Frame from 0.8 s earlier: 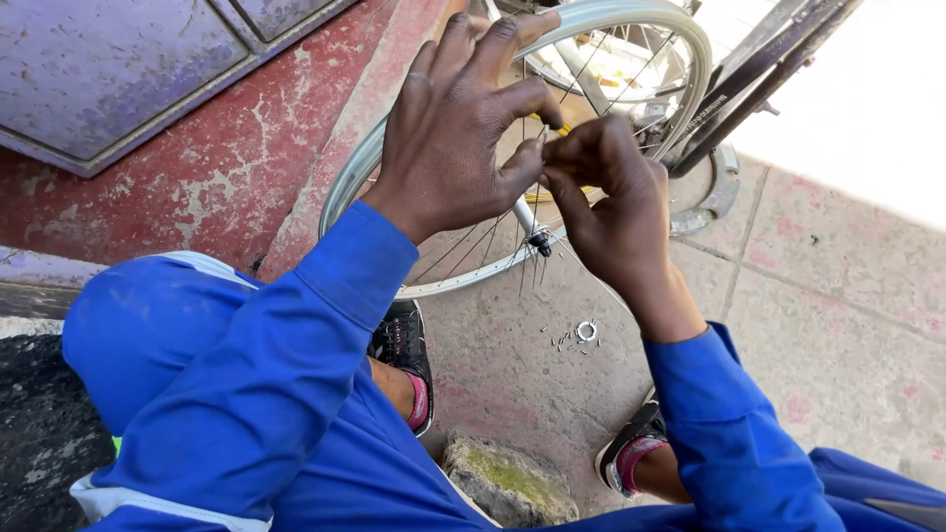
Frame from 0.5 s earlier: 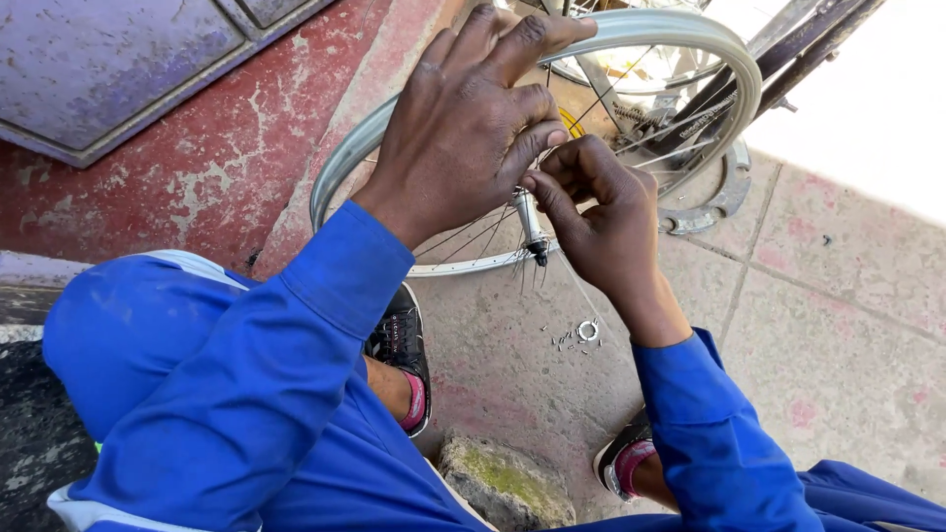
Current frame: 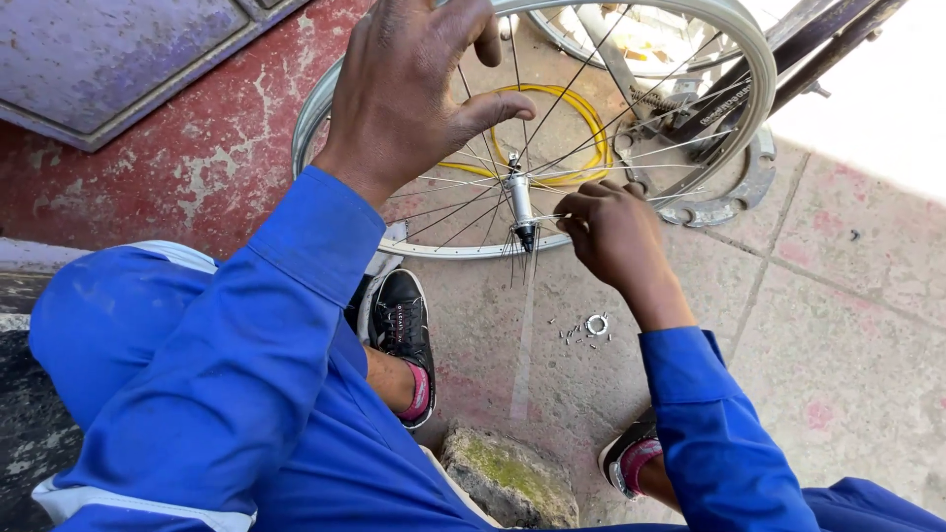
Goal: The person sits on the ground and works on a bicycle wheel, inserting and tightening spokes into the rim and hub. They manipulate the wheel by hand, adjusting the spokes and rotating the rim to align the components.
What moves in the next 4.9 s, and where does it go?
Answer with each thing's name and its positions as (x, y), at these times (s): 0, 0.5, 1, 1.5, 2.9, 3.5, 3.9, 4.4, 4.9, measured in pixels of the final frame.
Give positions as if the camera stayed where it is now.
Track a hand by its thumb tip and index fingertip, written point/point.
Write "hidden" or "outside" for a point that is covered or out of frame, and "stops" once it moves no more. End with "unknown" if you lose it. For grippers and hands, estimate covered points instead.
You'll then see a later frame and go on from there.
left hand: (544, 114)/(480, 62) (515, 79)/(471, 79) (512, 92)/(475, 93) (528, 104)/(494, 103) (474, 114)/(496, 97) (460, 98)/(487, 81) (458, 102)/(481, 86) (461, 104)/(484, 96) (443, 91)/(464, 89)
right hand: (565, 218)/(565, 216) (611, 174)/(611, 184) (632, 123)/(640, 130) (568, 132)/(694, 78) (539, 244)/(530, 234) (541, 234)/(535, 228) (525, 239)/(520, 241) (534, 240)/(531, 238) (551, 229)/(541, 220)

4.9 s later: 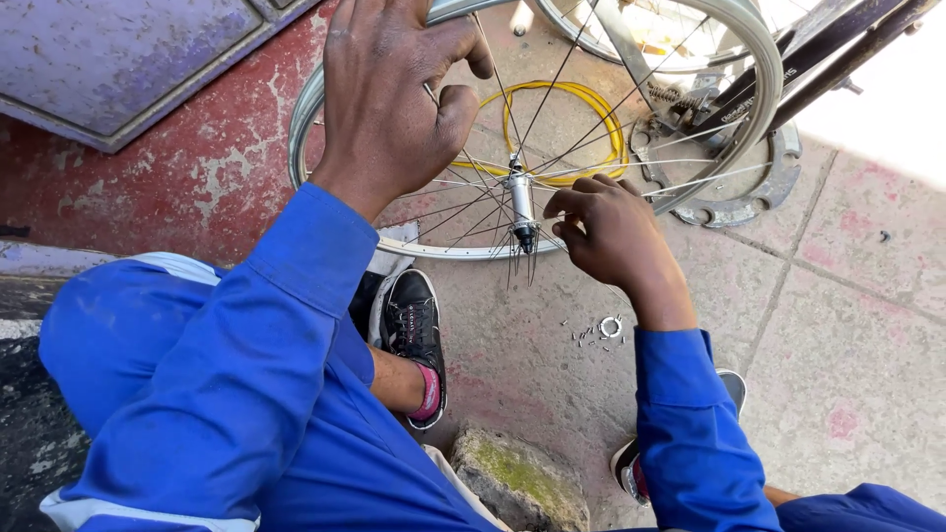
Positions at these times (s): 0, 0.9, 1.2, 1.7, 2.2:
right hand: (564, 226)/(554, 216) (546, 223)/(551, 219) (547, 222)/(555, 220) (543, 221)/(551, 220) (534, 219)/(551, 217)

